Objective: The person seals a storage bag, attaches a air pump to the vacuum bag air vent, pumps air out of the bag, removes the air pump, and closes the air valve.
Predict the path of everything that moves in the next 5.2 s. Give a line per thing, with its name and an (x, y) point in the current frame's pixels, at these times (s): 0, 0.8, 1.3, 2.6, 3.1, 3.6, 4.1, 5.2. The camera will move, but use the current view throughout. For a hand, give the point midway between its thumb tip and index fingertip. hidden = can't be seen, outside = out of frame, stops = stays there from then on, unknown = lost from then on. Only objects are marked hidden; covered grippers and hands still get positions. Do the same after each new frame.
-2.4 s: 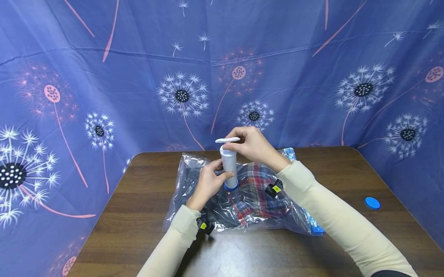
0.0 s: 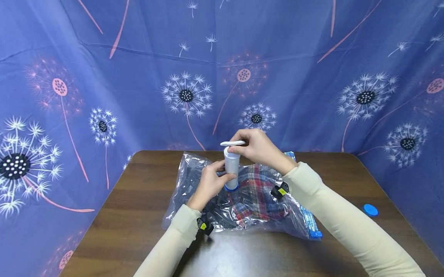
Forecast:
right hand: (233, 149) (230, 147) (232, 147) (230, 118) (228, 149) (226, 147) (228, 147) (231, 92)

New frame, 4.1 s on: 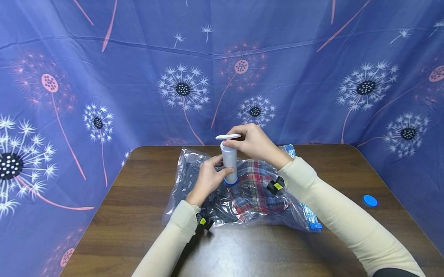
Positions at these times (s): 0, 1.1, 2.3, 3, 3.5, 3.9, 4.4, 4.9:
right hand: (228, 143) (231, 87) (232, 140) (234, 142) (234, 140) (233, 136) (233, 110) (234, 93)

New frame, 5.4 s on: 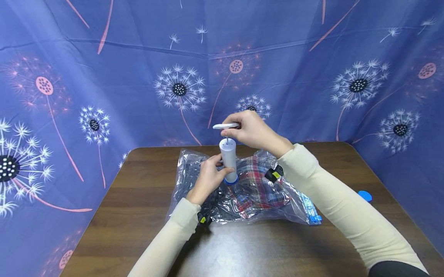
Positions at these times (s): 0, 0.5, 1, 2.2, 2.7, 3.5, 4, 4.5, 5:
right hand: (225, 132) (225, 139) (224, 137) (224, 137) (225, 134) (217, 90) (217, 79) (218, 95) (222, 134)

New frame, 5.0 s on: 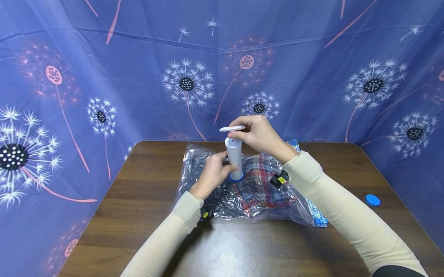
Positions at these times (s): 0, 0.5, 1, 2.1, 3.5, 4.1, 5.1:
left hand: (241, 161) (243, 161) (243, 162) (245, 162) (245, 164) (244, 164) (232, 185)
right hand: (232, 133) (236, 136) (236, 136) (236, 136) (235, 118) (235, 139) (237, 138)

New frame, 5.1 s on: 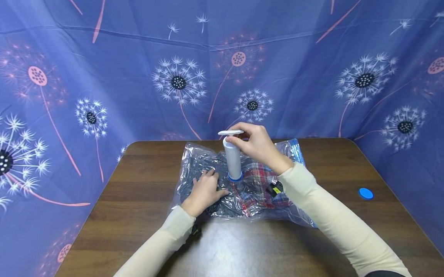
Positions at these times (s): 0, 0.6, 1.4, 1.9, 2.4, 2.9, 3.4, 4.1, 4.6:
left hand: (227, 184) (228, 186) (228, 186) (226, 185) (225, 184) (225, 174) (234, 161) stops
right hand: (230, 137) (230, 139) (234, 155) (231, 156) (229, 156) (229, 155) (230, 155) (229, 142) (229, 142)

